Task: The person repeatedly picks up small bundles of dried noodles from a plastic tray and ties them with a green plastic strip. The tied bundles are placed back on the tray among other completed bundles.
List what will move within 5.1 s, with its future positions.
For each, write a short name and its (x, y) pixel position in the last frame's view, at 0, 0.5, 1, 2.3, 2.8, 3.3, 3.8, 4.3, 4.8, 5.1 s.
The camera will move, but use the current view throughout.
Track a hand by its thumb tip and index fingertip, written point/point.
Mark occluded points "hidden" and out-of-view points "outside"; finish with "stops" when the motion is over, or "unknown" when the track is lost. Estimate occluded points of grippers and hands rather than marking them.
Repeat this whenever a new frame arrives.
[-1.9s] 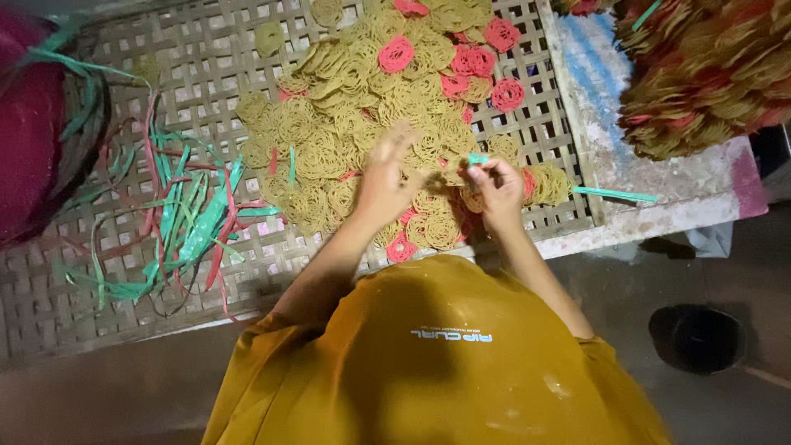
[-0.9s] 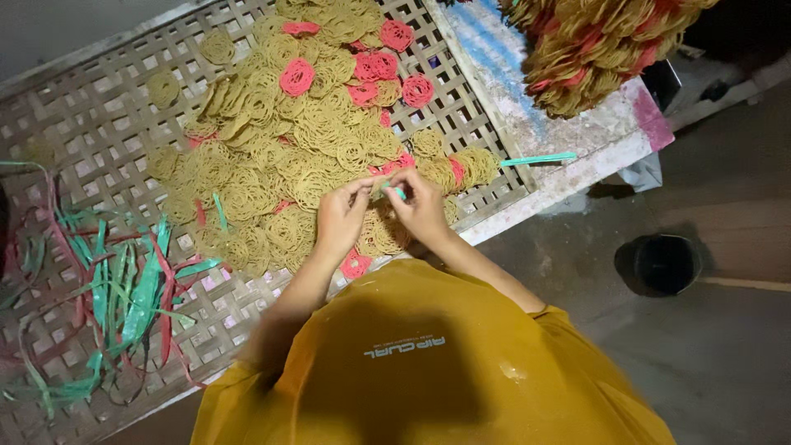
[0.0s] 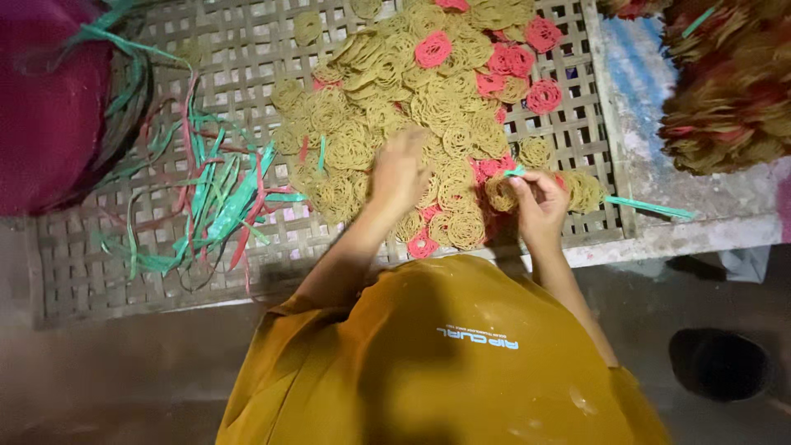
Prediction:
yellow dried noodle round: (405, 133) (449, 163) (464, 182) (493, 209) hidden hidden hidden hidden hidden hidden
yellow dried noodle round: hidden hidden hidden (452, 183) (461, 188) (468, 191) (483, 188) (489, 203) stops
left hand: (431, 166)/(428, 132) (434, 168)/(439, 156) (461, 188)/(464, 177) (446, 205)/(452, 182) (457, 184)/(468, 173) (461, 190)/(481, 177) (468, 190)/(486, 184) (484, 193)/(491, 186) (480, 186)/(484, 180) (466, 184)/(477, 159)
right hand: (511, 181)/(512, 176) (476, 184)/(478, 180) (480, 187)/(487, 185) (502, 194)/(500, 193) (474, 196)/(481, 193) (476, 197)/(485, 196) (489, 191)/(496, 179) (501, 198)/(506, 187) (521, 196)/(519, 187) (508, 186)/(507, 184)

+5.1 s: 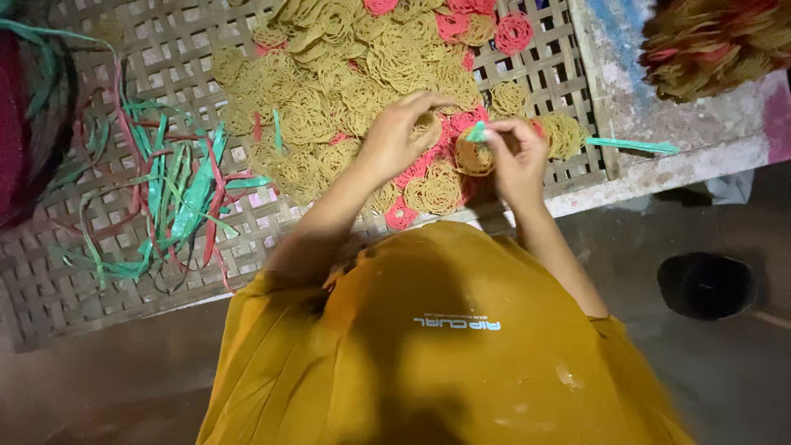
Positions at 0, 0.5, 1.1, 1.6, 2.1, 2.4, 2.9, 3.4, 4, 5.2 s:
yellow dried noodle round: (423, 125) (420, 122) (438, 131) (443, 137) (451, 153) (460, 156) (465, 156) (472, 156) hidden hidden
yellow dried noodle round: hidden hidden hidden hidden hidden hidden hidden (394, 151) (422, 145) (426, 142)
left hand: (441, 135)/(449, 105) (405, 116)/(413, 108) (432, 135)/(437, 118) (430, 145)/(441, 132) (443, 155)/(453, 147) (444, 153)/(452, 146) (453, 131)/(456, 122) (402, 162)/(394, 130) (415, 132)/(424, 111) (415, 151)/(420, 115)
right hand: (486, 131)/(485, 130) (461, 138)/(462, 137) (447, 140)/(454, 138) (452, 139)/(458, 139) (456, 152)/(457, 125) (465, 149)/(469, 139) (465, 140)/(466, 126) (473, 133)/(470, 128) (439, 149)/(445, 145) (442, 144)/(444, 140)

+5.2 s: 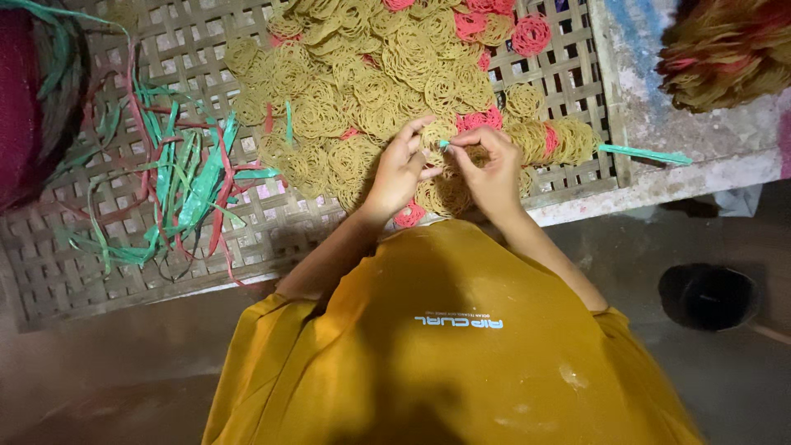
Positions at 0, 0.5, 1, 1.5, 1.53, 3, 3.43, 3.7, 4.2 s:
yellow dried noodle round: (435, 143) (436, 142) (437, 149) (442, 150) (442, 151) (461, 172) (461, 177) (459, 181) (442, 167)
left hand: (424, 152)/(431, 116) (431, 154)/(438, 129) (431, 158)/(437, 133) (434, 153)/(442, 142) (434, 153)/(442, 143) (450, 171)/(454, 163) (450, 178)/(457, 174) (450, 181)/(457, 176) (437, 164)/(439, 160)
right hand: (451, 146)/(454, 143) (448, 153)/(450, 148) (446, 162)/(447, 156) (451, 153)/(451, 132) (451, 152)/(451, 130) (473, 165)/(480, 152) (467, 177)/(472, 158) (464, 181)/(468, 161) (456, 170)/(460, 152)

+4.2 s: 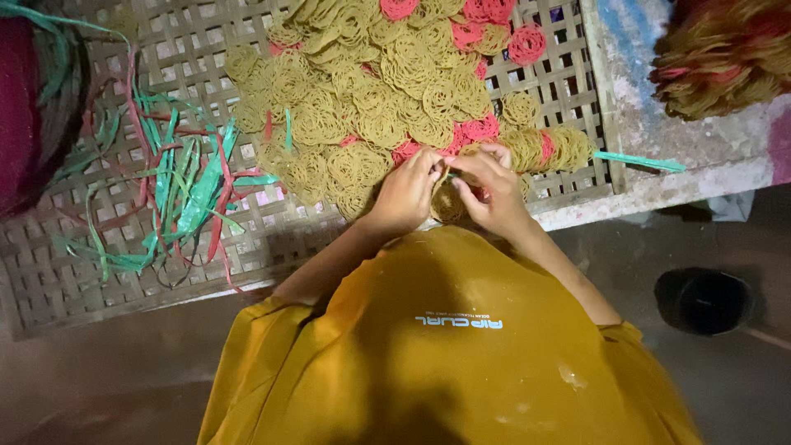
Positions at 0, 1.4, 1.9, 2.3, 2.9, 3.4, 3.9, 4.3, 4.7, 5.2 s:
yellow dried noodle round: (440, 177) (474, 162) hidden hidden hidden hidden hidden hidden hidden hidden
yellow dried noodle round: hidden (416, 81) (434, 141) (440, 141) (440, 149) (443, 151) (450, 158) (454, 162) stops
left hand: (435, 174)/(437, 170) (404, 79)/(404, 71) (429, 137)/(432, 125) (436, 144)/(440, 131) (431, 153)/(440, 137) (433, 159)/(433, 143) (443, 156)/(437, 148) (445, 162)/(441, 149) (449, 159)/(447, 146) (449, 159)/(450, 152)
right hand: (454, 180)/(457, 162) (475, 139)/(472, 134) (448, 134)/(454, 131) (453, 144)/(454, 138) (454, 151)/(456, 129) (453, 153)/(455, 137) (465, 152)/(467, 136) (459, 154)/(460, 150) (465, 150)/(466, 148) (466, 149)/(468, 154)

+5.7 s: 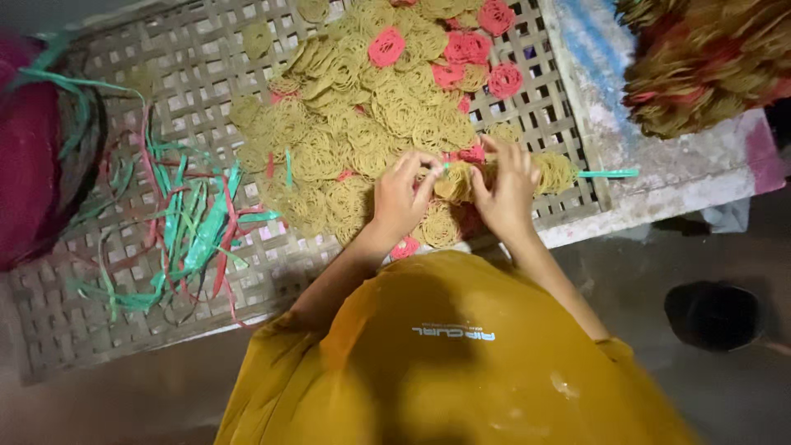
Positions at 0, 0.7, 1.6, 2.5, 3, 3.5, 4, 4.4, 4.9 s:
green plastic strip with threaded noodle rounds: (519, 177) (514, 165) (509, 150) (513, 169) (513, 167) (513, 160) stops
yellow dried noodle round: hidden hidden (310, 33) (420, 161) (428, 167) (452, 173) (454, 171) hidden hidden
yellow dried noodle round: hidden hidden hidden hidden hidden hidden hidden (342, 25) (364, 104)
left hand: (433, 173)/(432, 169) (437, 170)/(442, 167) (337, 55)/(336, 51) (413, 166)/(418, 150) (421, 163)/(426, 155) (418, 147)/(425, 142) (349, 44)/(354, 0) (357, 37)/(353, 6) (362, 113)/(364, 101)
right hand: (470, 172)/(484, 147) (449, 177)/(450, 168) (440, 154)/(441, 151) (438, 161)/(443, 159) (434, 167)/(442, 151) (482, 167)/(471, 158) (461, 147)/(453, 141) (443, 148)/(436, 141) (441, 144)/(443, 142)

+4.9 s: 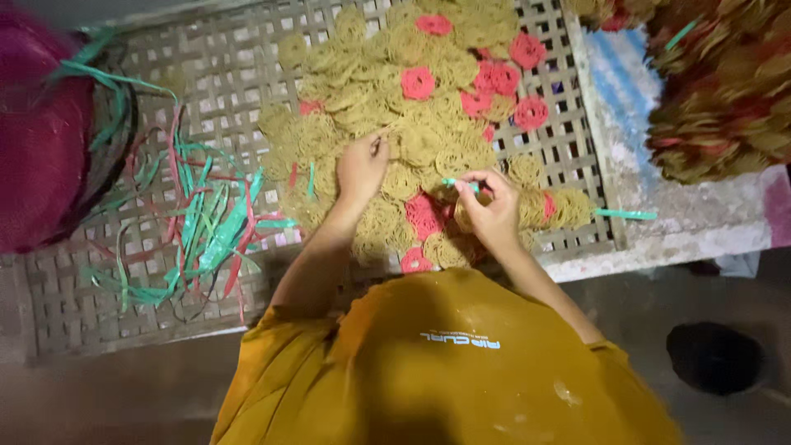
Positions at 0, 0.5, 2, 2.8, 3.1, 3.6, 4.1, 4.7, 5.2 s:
yellow dried noodle round: (386, 133) (434, 182) (467, 216) hidden hidden hidden hidden hidden hidden
pink dried noodle round: hidden hidden hidden (413, 185) (427, 191) (435, 201) (383, 166) stops
pink dried noodle round: hidden hidden hidden (433, 226) (433, 226) (433, 226) (435, 220) (424, 201) (441, 200)
left hand: (384, 143)/(386, 130) (419, 190)/(427, 177) (392, 198)/(404, 189) (406, 191)/(411, 182) (412, 190)/(418, 179) (430, 196)/(432, 181) (429, 235)/(434, 207) (408, 188)/(415, 179) (429, 206)/(440, 188)
right hand: (460, 183)/(462, 181) (445, 189)/(449, 187) (483, 196)/(470, 183) (467, 200)/(467, 192) (449, 202)/(450, 196) (453, 206)/(455, 202) (489, 195)/(492, 192) (462, 205)/(463, 200) (449, 208)/(451, 201)

